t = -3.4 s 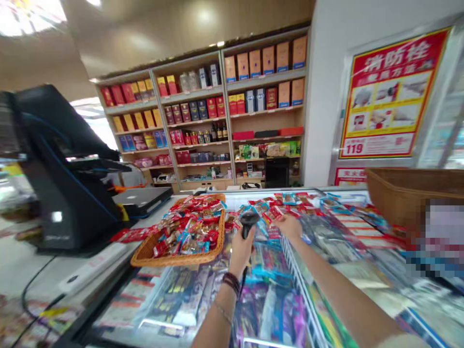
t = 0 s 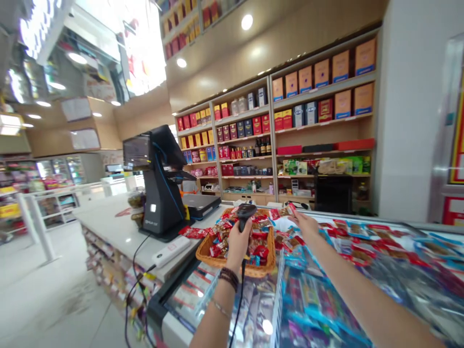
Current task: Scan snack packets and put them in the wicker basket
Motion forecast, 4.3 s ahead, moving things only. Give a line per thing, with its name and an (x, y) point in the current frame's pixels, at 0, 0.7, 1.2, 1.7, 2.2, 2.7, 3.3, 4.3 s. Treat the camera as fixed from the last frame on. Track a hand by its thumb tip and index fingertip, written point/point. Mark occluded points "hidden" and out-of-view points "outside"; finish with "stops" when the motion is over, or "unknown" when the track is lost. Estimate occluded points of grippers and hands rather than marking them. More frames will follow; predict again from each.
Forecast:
black handheld barcode scanner: (245, 214) (242, 231) (312, 249) (315, 250) (319, 251) (321, 250) (302, 239) (229, 226)
red snack packet: hidden hidden (342, 267) (339, 259) (337, 262) (337, 262) (333, 255) (280, 234)
left hand: (252, 217)/(249, 229) (251, 234)/(244, 248) (325, 252)/(314, 264) (327, 257)/(316, 269) (331, 259)/(321, 271) (332, 260)/(321, 273) (312, 244)/(304, 257) (243, 229)/(237, 241)
right hand: (290, 207)/(293, 213) (305, 235)/(305, 236) (341, 263)/(352, 270) (342, 256)/(341, 257) (341, 258)/(338, 258) (341, 258)/(338, 258) (335, 248)/(336, 253) (284, 232)/(280, 231)

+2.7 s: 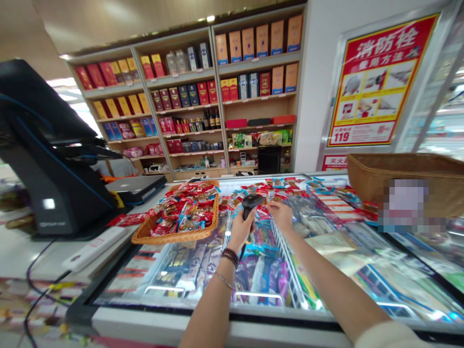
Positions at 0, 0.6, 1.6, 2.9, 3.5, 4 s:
black handheld barcode scanner: (251, 203) (237, 198) (168, 202) (241, 203) (247, 205) (247, 203)
red snack packet: (264, 209) (262, 204) (225, 199) hidden hidden hidden
left hand: (257, 208)/(251, 219) (243, 200)/(240, 211) (182, 201)/(179, 215) (248, 204)/(245, 213) (253, 208)/(249, 217) (253, 207)/(248, 216)
right hand: (267, 205)/(265, 206) (263, 199)/(264, 203) (228, 197)/(225, 197) (262, 191)/(262, 196) (267, 194)/(266, 198) (267, 193)/(266, 197)

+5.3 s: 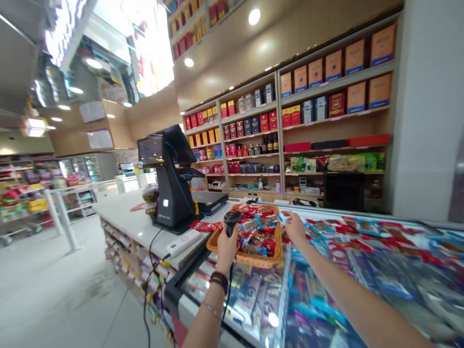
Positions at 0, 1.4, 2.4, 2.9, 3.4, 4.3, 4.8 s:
black handheld barcode scanner: (232, 220) (318, 243) (323, 240) (261, 207) (224, 217) (303, 236) (307, 236)
red snack packet: hidden (353, 242) (358, 240) (314, 218) (266, 212) hidden hidden
blue-edged snack packet: hidden hidden hidden hidden hidden (321, 236) (336, 232)
left hand: (242, 222)/(238, 233) (330, 248)/(324, 259) (334, 247)/(326, 259) (271, 210)/(266, 221) (232, 218)/(229, 229) (313, 239)/(307, 250) (318, 242)/(310, 254)
right hand: (287, 221)/(279, 213) (355, 244)/(359, 244) (356, 241)/(361, 244) (310, 211)/(316, 216) (269, 214)/(267, 211) (315, 235)/(323, 237) (339, 231)/(340, 233)

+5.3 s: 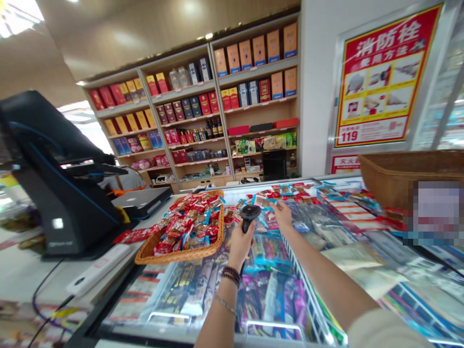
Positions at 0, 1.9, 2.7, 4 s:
black handheld barcode scanner: (249, 215) hidden (235, 213) (248, 216)

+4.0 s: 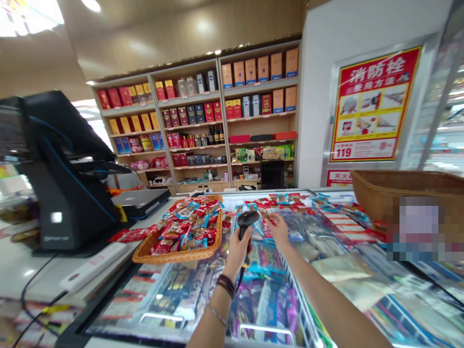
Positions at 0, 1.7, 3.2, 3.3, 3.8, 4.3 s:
black handheld barcode scanner: (246, 220) (166, 212) (244, 220) (244, 220) (246, 218) (251, 219)
red snack packet: (266, 219) (214, 198) hidden hidden hidden hidden
left hand: (253, 225)/(248, 236) (174, 210)/(172, 226) (251, 222)/(246, 234) (251, 222)/(246, 234) (253, 221)/(249, 233) (257, 224)/(253, 235)
right hand: (263, 217)/(269, 216) (215, 199)/(216, 195) (261, 216)/(265, 213) (261, 216)/(264, 213) (263, 216)/(268, 217) (266, 215)/(266, 214)

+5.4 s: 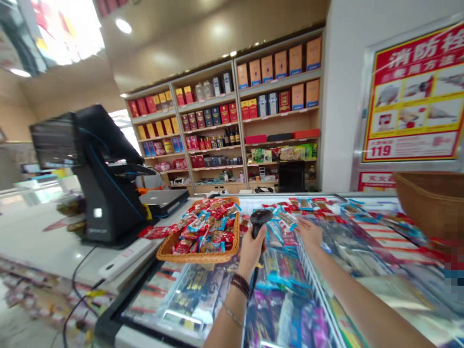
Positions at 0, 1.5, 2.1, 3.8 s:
black handheld barcode scanner: (260, 219) (259, 221) (261, 224) (266, 228)
blue-edged snack packet: hidden hidden (275, 213) (281, 223)
left hand: (267, 223)/(262, 235) (267, 223)/(262, 235) (270, 228)/(266, 237) (273, 233)/(267, 244)

